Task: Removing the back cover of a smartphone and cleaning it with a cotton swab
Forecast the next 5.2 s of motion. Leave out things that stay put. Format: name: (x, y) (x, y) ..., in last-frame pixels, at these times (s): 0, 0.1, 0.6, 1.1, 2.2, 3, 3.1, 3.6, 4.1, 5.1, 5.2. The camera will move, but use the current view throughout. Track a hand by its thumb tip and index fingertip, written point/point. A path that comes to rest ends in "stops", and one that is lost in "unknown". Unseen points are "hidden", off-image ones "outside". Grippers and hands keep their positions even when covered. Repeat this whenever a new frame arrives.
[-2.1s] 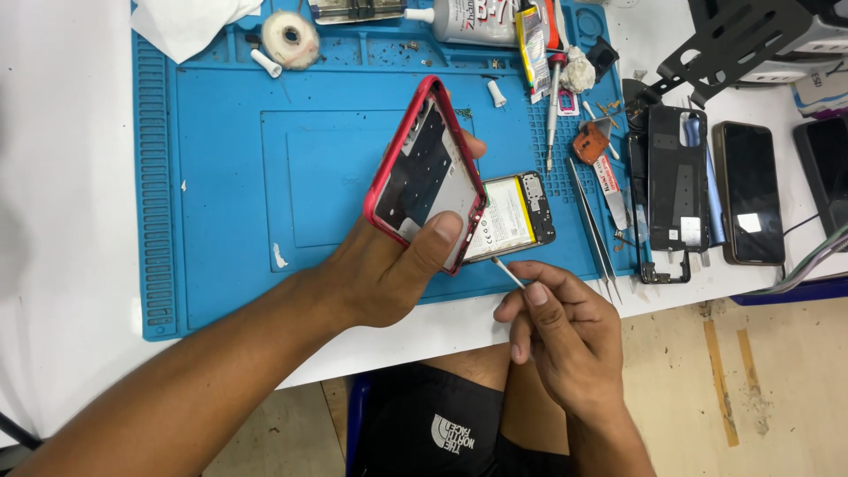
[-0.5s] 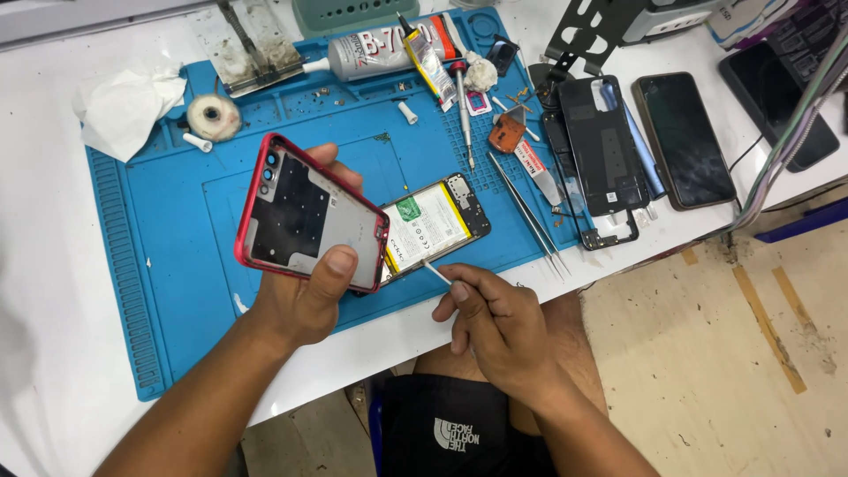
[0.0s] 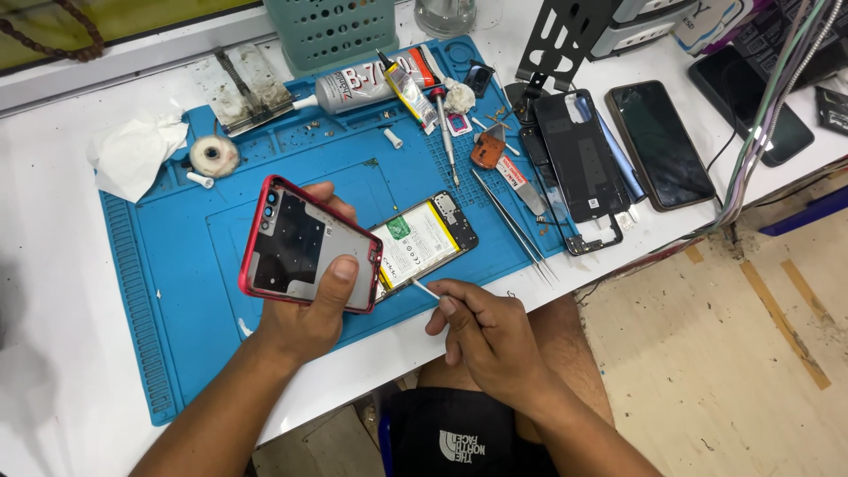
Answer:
red phone back cover: (310, 246) (311, 248) (308, 248) (312, 251) (320, 249) (285, 256) (288, 258) (291, 260) (297, 263) (293, 253) (292, 254)
white cotton swab: (433, 295) (432, 295) (437, 291) (434, 290) (435, 288) (463, 190) (479, 112) outside outside (457, 108) (456, 129)
left hand: (347, 261)/(328, 194) (347, 259)/(329, 194) (339, 257)/(328, 194) (333, 273)/(332, 197) (291, 313)/(304, 168) (279, 269)/(261, 161) (292, 274)/(258, 165) (310, 285)/(261, 177) (315, 286)/(267, 178) (311, 269)/(254, 184) (307, 268)/(252, 187)
right hand: (447, 304)/(427, 288) (448, 303)/(428, 287) (452, 294)/(444, 307) (446, 294)/(444, 307) (447, 297)/(439, 297) (482, 198)/(470, 210) (494, 111)/(489, 137) outside outside (484, 1)/(481, 31) (476, 129)/(462, 129)

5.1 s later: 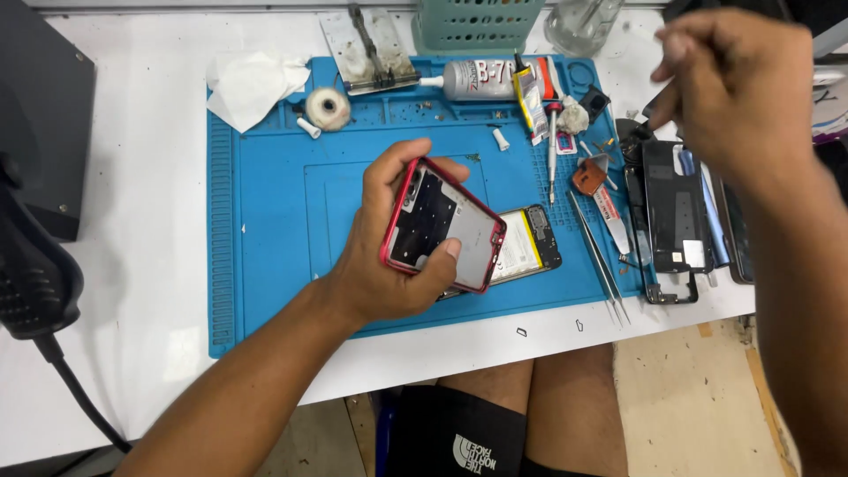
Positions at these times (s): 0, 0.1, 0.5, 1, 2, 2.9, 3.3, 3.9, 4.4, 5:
red phone back cover: (444, 227) (444, 228) (459, 254) (462, 264) (467, 267) (469, 269) (482, 266) (490, 251) (511, 245) (510, 248)
white cotton swab: (605, 129) (601, 148) (517, 289) (516, 279) (506, 286) (502, 303) (516, 280) (537, 268) (541, 258) (549, 259)
left hand: (455, 247)/(428, 149) (453, 246)/(429, 152) (473, 272)/(455, 188) (481, 278)/(470, 201) (486, 282)/(482, 208) (491, 285)/(474, 206) (496, 287)/(480, 227) (467, 244)/(470, 228) (492, 256)/(509, 225) (482, 264)/(522, 215)
right hand: (671, 33)/(655, 61) (625, 154)/(606, 150) (535, 304)/(522, 284) (535, 294)/(522, 271) (538, 311)/(515, 292) (530, 325)/(512, 307) (538, 303)/(521, 278) (556, 287)/(542, 266) (553, 284)/(542, 261) (566, 274)/(554, 254)

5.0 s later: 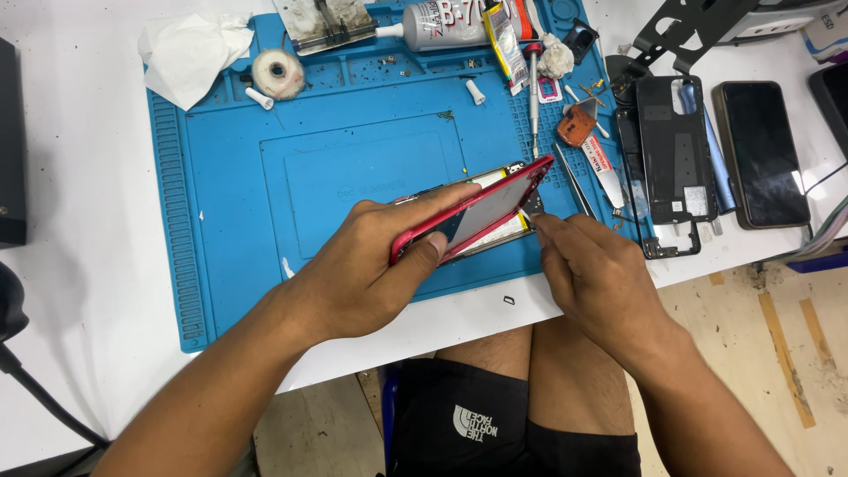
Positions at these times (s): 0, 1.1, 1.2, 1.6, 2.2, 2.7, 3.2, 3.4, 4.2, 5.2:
red phone back cover: (473, 215) (472, 218) (472, 218) (473, 213) (475, 215) (480, 220) (478, 217) (476, 213) (435, 195) (480, 208)
white cotton swab: (530, 221) (508, 242) (507, 245) (530, 229) (513, 244) (498, 248) (530, 235) (535, 227) (525, 228) (498, 245)
left hand: (443, 236)/(486, 176) (442, 239)/(483, 180) (442, 238)/(484, 180) (441, 237)/(485, 175) (435, 236)/(481, 180) (437, 242)/(483, 187) (442, 241)/(485, 180) (437, 239)/(478, 180) (404, 193)/(425, 158) (435, 225)/(474, 194)
right hand: (549, 237)/(535, 216) (520, 252)/(505, 231) (524, 254)/(502, 234) (541, 238)/(529, 224) (525, 251)/(509, 236) (510, 263)/(500, 243) (541, 246)/(531, 226) (545, 237)/(537, 219) (540, 232)/(527, 223) (503, 252)/(498, 239)

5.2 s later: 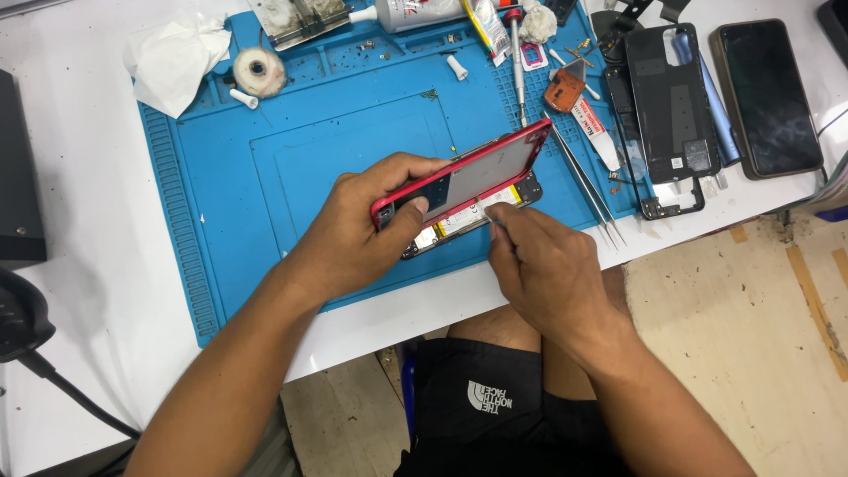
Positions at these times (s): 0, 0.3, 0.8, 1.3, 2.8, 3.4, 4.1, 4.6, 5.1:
red phone back cover: (461, 182) (471, 189) (470, 192) (469, 191) (481, 185) stops
white cotton swab: (489, 219) (464, 234) (514, 213) (466, 238) (476, 234) (456, 244) (454, 249) (480, 235) (453, 255)
left hand: (419, 203)/(454, 169) (427, 209)/(458, 187) (427, 209)/(461, 188) (430, 214)/(466, 190) (435, 221)/(447, 219) stops
right hand: (494, 224)/(489, 212) (474, 241)/(463, 227) (524, 214)/(509, 206) (478, 242)/(463, 229) (488, 240)/(473, 226) (472, 254)/(456, 242) (467, 259)/(452, 245) (493, 239)/(478, 227) (459, 262)/(448, 249)

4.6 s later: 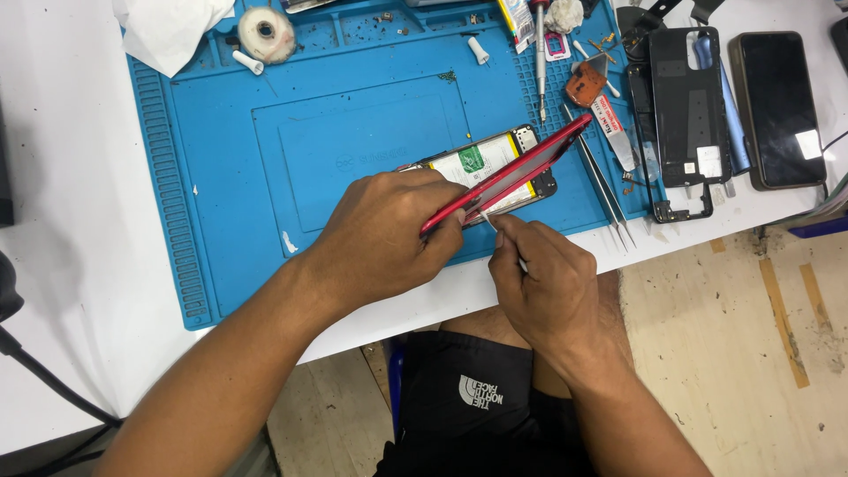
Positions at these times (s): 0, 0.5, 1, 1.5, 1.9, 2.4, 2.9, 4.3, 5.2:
red phone back cover: (507, 175) (507, 177) (509, 178) (505, 168) (507, 170) (492, 169) (506, 164) (469, 127) (499, 141)
white cotton swab: (494, 228) (465, 247) (455, 265) (472, 241) (450, 268) (466, 245) (450, 261) (479, 234) (483, 247)
left hand: (458, 213)/(470, 209) (455, 210)/(468, 209) (456, 215)/(473, 206) (464, 206)/(481, 173) (468, 203)/(480, 176) (453, 193)/(470, 178) (453, 190)/(479, 166) (447, 198)/(447, 184) (455, 209)/(454, 199)
right hand: (507, 232)/(493, 219) (471, 254)/(461, 240) (461, 273)/(452, 256) (487, 251)/(471, 234) (455, 276)/(443, 266) (480, 252)/(465, 240) (461, 265)/(446, 254) (492, 243)/(478, 230) (499, 245)/(481, 234)

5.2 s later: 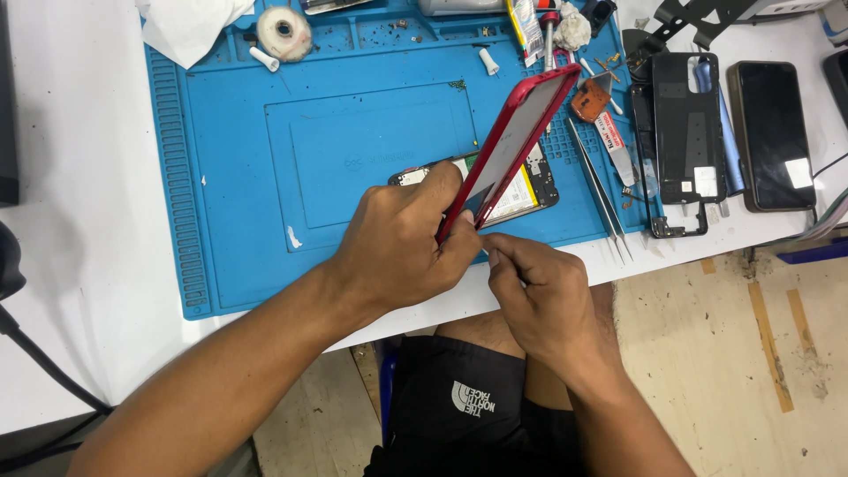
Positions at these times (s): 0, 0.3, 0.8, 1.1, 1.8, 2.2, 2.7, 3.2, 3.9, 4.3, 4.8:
red phone back cover: (509, 148) (512, 149) (506, 141) (502, 141) (499, 138) (497, 133) (500, 135) (496, 131) (500, 131) (504, 134) (508, 158)
white cotton swab: (486, 252) (502, 237) (488, 233) (477, 248) (482, 242) (494, 234) (484, 246) (484, 234) (494, 230) (486, 238) (479, 243)
left hand: (463, 212)/(462, 202) (465, 210)/(466, 203) (463, 208)/(463, 196) (457, 204)/(457, 197) (456, 201)/(459, 192) (457, 199)/(460, 190) (457, 198)/(462, 187) (458, 198)/(464, 186) (459, 199)/(465, 189) (461, 199)/(466, 195) (472, 187)/(468, 207)
right hand: (502, 250)/(485, 239) (518, 237)/(497, 225) (502, 236)/(485, 225) (493, 247)/(470, 238) (492, 243)/(473, 232) (515, 234)/(493, 220) (495, 248)/(478, 236) (498, 240)/(484, 226) (508, 234)/(490, 221) (502, 236)/(485, 224) (488, 243)/(470, 232)

